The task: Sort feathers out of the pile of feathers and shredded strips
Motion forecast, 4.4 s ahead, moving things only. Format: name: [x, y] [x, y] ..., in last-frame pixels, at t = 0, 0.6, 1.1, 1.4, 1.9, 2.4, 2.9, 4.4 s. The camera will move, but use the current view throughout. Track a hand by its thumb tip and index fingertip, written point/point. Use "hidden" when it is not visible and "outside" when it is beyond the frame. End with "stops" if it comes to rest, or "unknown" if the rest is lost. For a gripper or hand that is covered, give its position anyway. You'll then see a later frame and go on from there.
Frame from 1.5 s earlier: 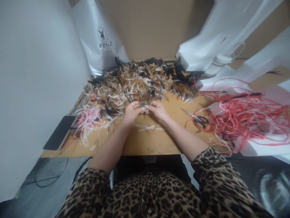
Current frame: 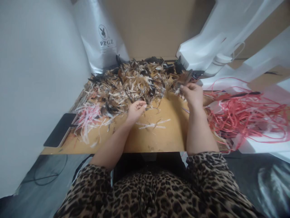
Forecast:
dark brown feather bunch: [183, 81] [188, 90] [187, 89] [184, 89] [190, 91] stops
left hand: [147, 106]/[146, 104] [148, 107]/[146, 106] [146, 106]/[145, 105] [144, 103]/[143, 102] [140, 100]/[139, 100] stops
right hand: [180, 87]/[182, 91] [188, 95]/[188, 98] [190, 90]/[190, 89] [187, 88]/[186, 87] [167, 92]/[168, 95] unknown

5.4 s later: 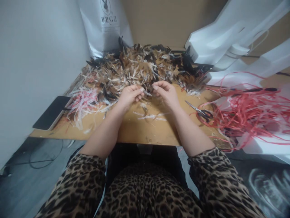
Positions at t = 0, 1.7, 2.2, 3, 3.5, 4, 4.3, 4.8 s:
golden tan feather bunch: [148, 88] [144, 84] [144, 84] [143, 85] [144, 84] [148, 86] stops
left hand: [145, 89]/[143, 93] [146, 91]/[143, 92] [145, 90]/[143, 92] [146, 89]/[143, 91] [146, 91]/[144, 92] [149, 94]/[148, 95] stops

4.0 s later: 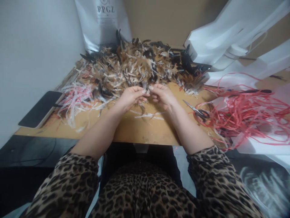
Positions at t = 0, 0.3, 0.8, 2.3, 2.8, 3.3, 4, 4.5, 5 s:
golden tan feather bunch: [146, 84] [146, 84] [146, 84] [141, 80] [140, 80] [140, 80] [141, 80] [142, 81] [146, 84]
left hand: [147, 91]/[145, 93] [148, 92]/[146, 94] [147, 94]/[146, 93] [143, 86]/[141, 87] [141, 85]/[139, 86] [142, 86]/[141, 87] [142, 87]/[141, 88] [143, 88]/[142, 88] [146, 91]/[146, 91]
right hand: [149, 87]/[154, 90] [147, 87]/[153, 90] [146, 88]/[151, 91] [163, 95]/[160, 96] [161, 93]/[160, 94] [157, 93]/[159, 90] [163, 93]/[159, 92] [159, 87]/[162, 89] [149, 88]/[152, 90]

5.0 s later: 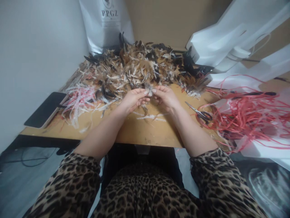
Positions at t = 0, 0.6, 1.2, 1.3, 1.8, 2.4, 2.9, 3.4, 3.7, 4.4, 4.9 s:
right hand: [151, 90]/[155, 92] [150, 90]/[154, 93] [149, 90]/[153, 92] [149, 90]/[154, 92] [149, 91]/[154, 92] [165, 94]/[165, 95] [170, 102]/[169, 103] [163, 91]/[164, 91] [155, 89]/[156, 91] [151, 91]/[151, 91] [150, 90]/[154, 92]

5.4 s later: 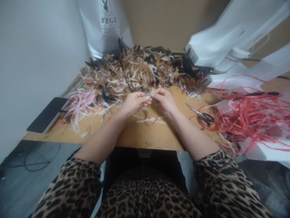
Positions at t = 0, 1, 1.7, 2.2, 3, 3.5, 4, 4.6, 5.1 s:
golden tan feather bunch: [148, 88] [147, 85] [148, 87] [150, 86] [147, 84] [144, 77] [141, 76] [143, 78] [146, 81]
left hand: [150, 98]/[150, 98] [148, 93]/[145, 95] [148, 95]/[147, 96] [150, 96]/[150, 97] [152, 98]/[149, 98] [145, 89]/[142, 92] [142, 87]/[140, 90] [143, 90]/[141, 92] [146, 93]/[144, 94]
right hand: [150, 93]/[154, 96] [164, 102]/[163, 103] [154, 96]/[156, 96] [150, 94]/[151, 94] [149, 94]/[152, 95] [158, 94]/[158, 95] [149, 106]/[149, 106] [151, 97]/[154, 97] [149, 93]/[152, 94]

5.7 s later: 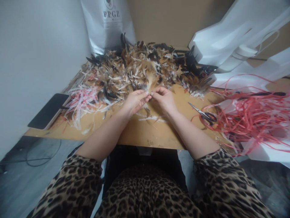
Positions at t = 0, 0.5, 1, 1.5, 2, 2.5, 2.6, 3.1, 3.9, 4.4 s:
golden tan feather bunch: [151, 80] [152, 79] [152, 80] [153, 80] [151, 79] [146, 74] [146, 74] [147, 74] [143, 73] [150, 79]
left hand: [149, 92]/[148, 93] [150, 92]/[149, 94] [152, 93]/[149, 94] [152, 94]/[152, 94] [151, 92]/[148, 94] [146, 88]/[145, 91] [146, 88]/[145, 91] [146, 89]/[145, 90] [142, 86]/[141, 88] [150, 92]/[149, 94]
right hand: [150, 93]/[153, 94] [151, 91]/[154, 94] [151, 91]/[154, 93] [151, 92]/[155, 93] [153, 89]/[155, 93] [152, 92]/[154, 94] [154, 92]/[156, 93] [159, 90]/[162, 92] [151, 96]/[151, 98] [151, 91]/[153, 93]

